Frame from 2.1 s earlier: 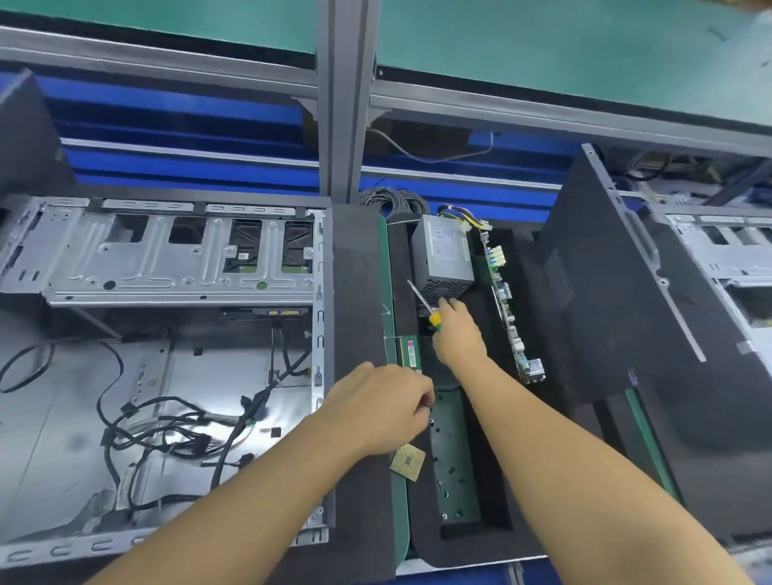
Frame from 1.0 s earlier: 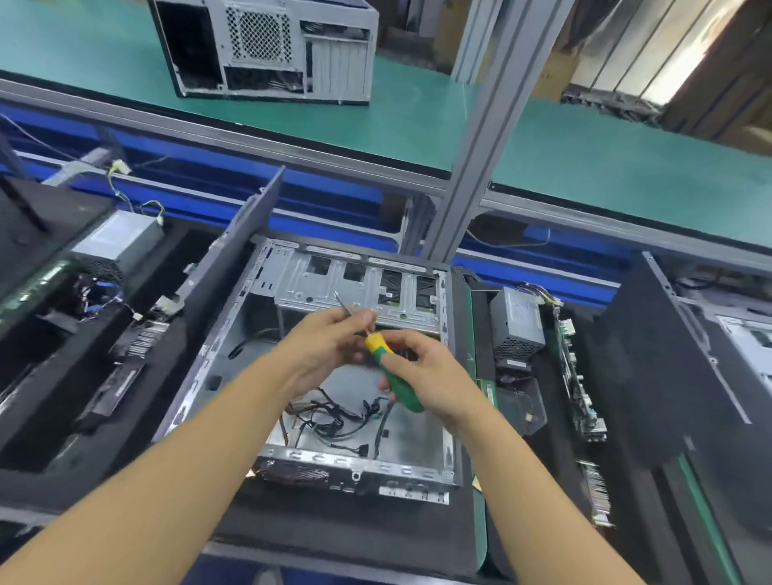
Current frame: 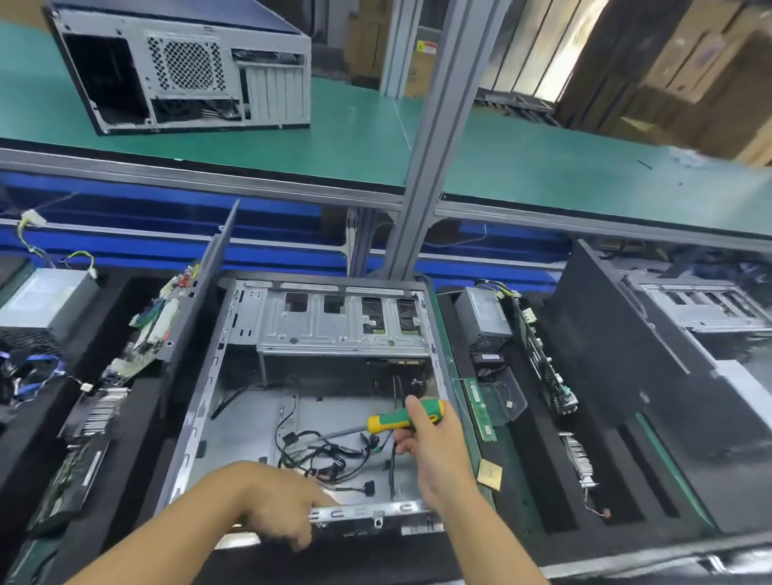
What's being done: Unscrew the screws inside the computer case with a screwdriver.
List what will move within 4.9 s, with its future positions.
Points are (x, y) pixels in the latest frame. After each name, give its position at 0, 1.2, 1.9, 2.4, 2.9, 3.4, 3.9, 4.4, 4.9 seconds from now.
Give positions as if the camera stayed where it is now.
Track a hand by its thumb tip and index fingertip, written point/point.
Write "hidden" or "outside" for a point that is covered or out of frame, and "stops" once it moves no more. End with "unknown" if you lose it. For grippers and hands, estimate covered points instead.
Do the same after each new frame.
green and yellow screwdriver: (386, 421) (418, 288) (390, 288) (386, 277) (387, 274) (387, 276) (367, 275) (380, 274) (373, 275)
open metal computer case: (320, 392) (335, 388) stops
left hand: (307, 543)/(325, 531) (347, 335)/(365, 310) (349, 323)/(366, 311) (354, 318)/(360, 307) (357, 318)/(363, 309) (357, 319)/(362, 310) (355, 318)/(361, 312) (356, 317)/(365, 312) (369, 303)/(375, 287)
right hand: (407, 398)/(411, 404) (417, 273)/(429, 258) (381, 272)/(394, 252) (384, 260)/(393, 241) (383, 257)/(392, 237) (383, 257)/(393, 239) (354, 271)/(362, 248) (370, 241)/(389, 238) (355, 235)/(347, 245)

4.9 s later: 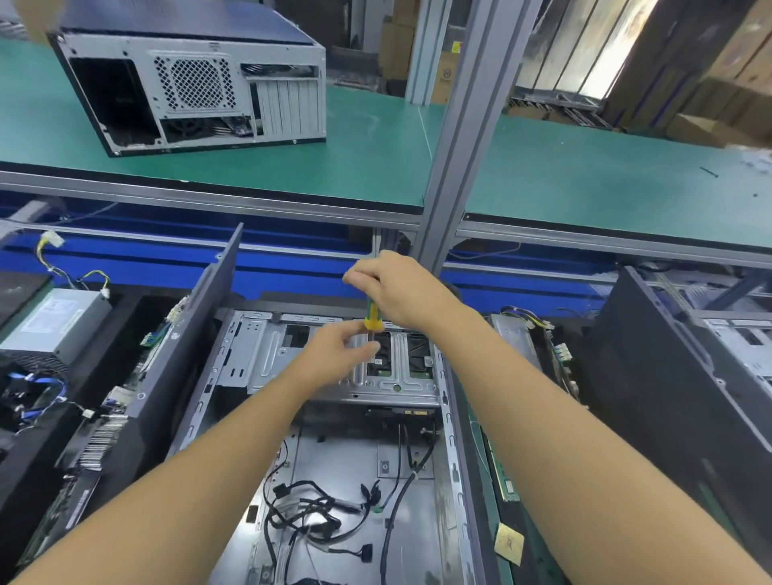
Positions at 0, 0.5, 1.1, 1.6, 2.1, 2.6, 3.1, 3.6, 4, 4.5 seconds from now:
green and yellow screwdriver: (374, 317) (374, 312) (380, 297) (383, 302) (381, 304) (382, 307) (377, 294) (376, 311) (376, 299) (382, 299)
left hand: (373, 343)/(381, 324) (394, 328)/(371, 321) (384, 321)/(382, 311) (383, 327)/(387, 312) (379, 323)/(387, 312) (381, 324)/(390, 305) (393, 325)/(388, 309) (393, 327)/(384, 310) (390, 323)/(378, 313) (387, 323)/(390, 308)
right hand: (354, 273)/(346, 282) (359, 269)/(385, 270) (363, 268)/(365, 270) (375, 285)/(372, 276) (391, 299)/(363, 272) (391, 287)/(370, 265) (370, 284)/(379, 271) (362, 275)/(380, 262) (357, 278)/(380, 266) (365, 272)/(387, 266)

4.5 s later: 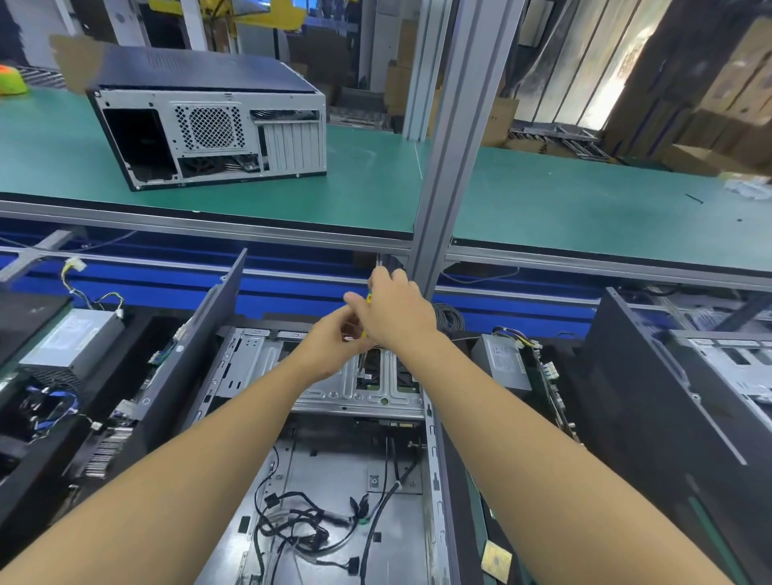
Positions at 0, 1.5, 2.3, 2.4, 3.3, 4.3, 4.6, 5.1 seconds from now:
green and yellow screwdriver: (368, 316) (371, 334) (436, 326) (463, 327) (579, 390) (450, 358) (432, 358) (438, 352)
left hand: (373, 338)/(376, 324) (363, 370)/(358, 365) (404, 380)/(410, 378) (452, 411)/(453, 410) (525, 431)/(533, 437) (418, 397)/(425, 395) (408, 380)/(428, 361) (439, 371)/(448, 357)
right hand: (351, 291)/(373, 286) (365, 302)/(362, 295) (444, 309)/(440, 293) (471, 311)/(471, 297) (586, 364)/(599, 348) (449, 329)/(451, 318) (426, 338)/(422, 327) (421, 319)/(447, 315)

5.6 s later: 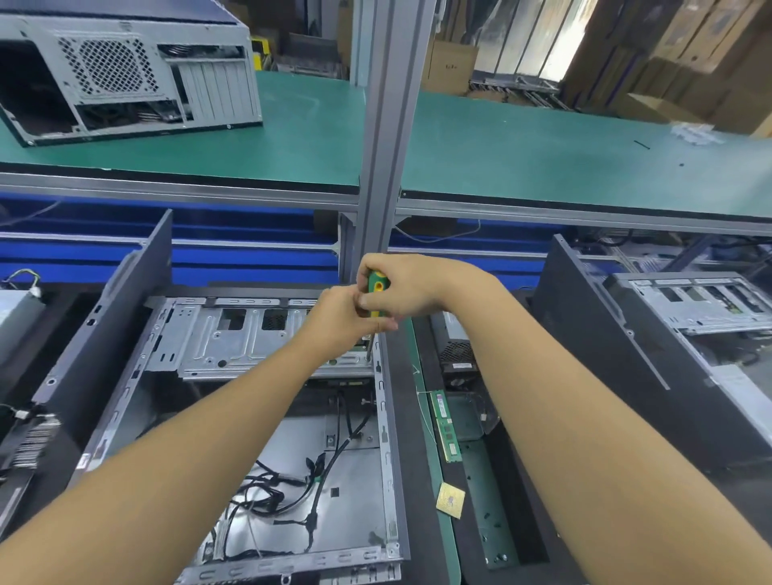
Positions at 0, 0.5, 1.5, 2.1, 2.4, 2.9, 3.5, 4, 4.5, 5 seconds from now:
green and yellow screwdriver: (376, 302) (372, 302) (378, 314) (373, 306) (364, 305) (363, 286) (367, 300) (371, 312) (384, 303) (492, 330)
left hand: (397, 325)/(381, 316) (380, 317)/(379, 304) (366, 313)/(379, 292) (377, 322)/(380, 310) (392, 321)/(382, 307) (384, 322)/(373, 310) (381, 328)/(379, 318) (353, 363)/(356, 355) (363, 349)/(360, 352) (467, 410)/(475, 413)
right hand: (360, 299)/(363, 289) (379, 292)/(357, 289) (377, 281)/(367, 277) (364, 286)/(359, 275) (355, 265)/(387, 256) (350, 267)/(375, 264) (360, 287)/(359, 275) (364, 290)/(372, 273) (381, 278)/(387, 261) (498, 310)/(510, 300)

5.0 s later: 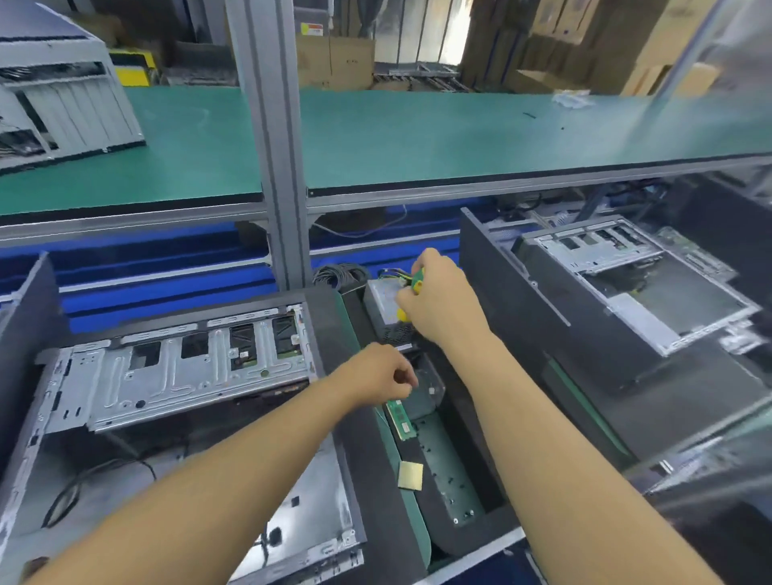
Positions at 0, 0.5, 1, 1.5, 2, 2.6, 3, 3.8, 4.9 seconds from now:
green and yellow screwdriver: (407, 306) (503, 369) (394, 297) (227, 309) (219, 320) (210, 323) (212, 323) (219, 327) (212, 332)
left hand: (404, 386)/(413, 388) (426, 435)/(429, 433) (358, 329)/(370, 318) (236, 353)/(241, 346) (235, 360)/(239, 357) (229, 362)/(233, 356) (230, 362)/(234, 356) (250, 341)/(227, 325) (246, 339)/(231, 325)
right hand: (408, 287)/(417, 276) (510, 364)/(528, 353) (396, 265)/(404, 258) (213, 277)/(219, 259) (195, 299)/(200, 276) (180, 302)/(194, 280) (185, 304)/(192, 279) (190, 294)/(209, 285) (174, 293)/(206, 280)

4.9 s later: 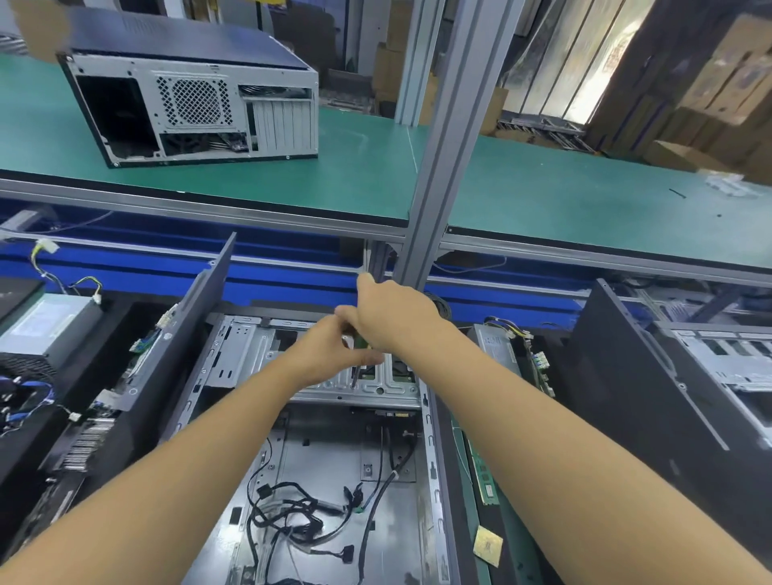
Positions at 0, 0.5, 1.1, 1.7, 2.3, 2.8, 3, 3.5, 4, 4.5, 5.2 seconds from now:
green and yellow screwdriver: (359, 343) (364, 340) (365, 341) (362, 333) (362, 333) (355, 334) (354, 333) (369, 343) (391, 336) (509, 360) (609, 445)
left hand: (384, 357)/(373, 339) (382, 355)/(376, 338) (374, 360)/(379, 340) (370, 358)/(369, 337) (376, 360)/(366, 342) (379, 360)/(366, 345) (368, 352)/(349, 342) (351, 386)/(349, 375) (378, 378)/(374, 374) (476, 434)/(483, 431) (550, 509)/(545, 516)
right hand: (344, 301)/(367, 294) (347, 301)/(370, 298) (354, 306)/(370, 303) (364, 324)/(352, 314) (347, 327)/(357, 311) (335, 323)/(351, 306) (347, 319)/(346, 308) (374, 313)/(364, 309) (393, 301)/(389, 296) (520, 331)/(522, 328) (620, 423)/(624, 416)

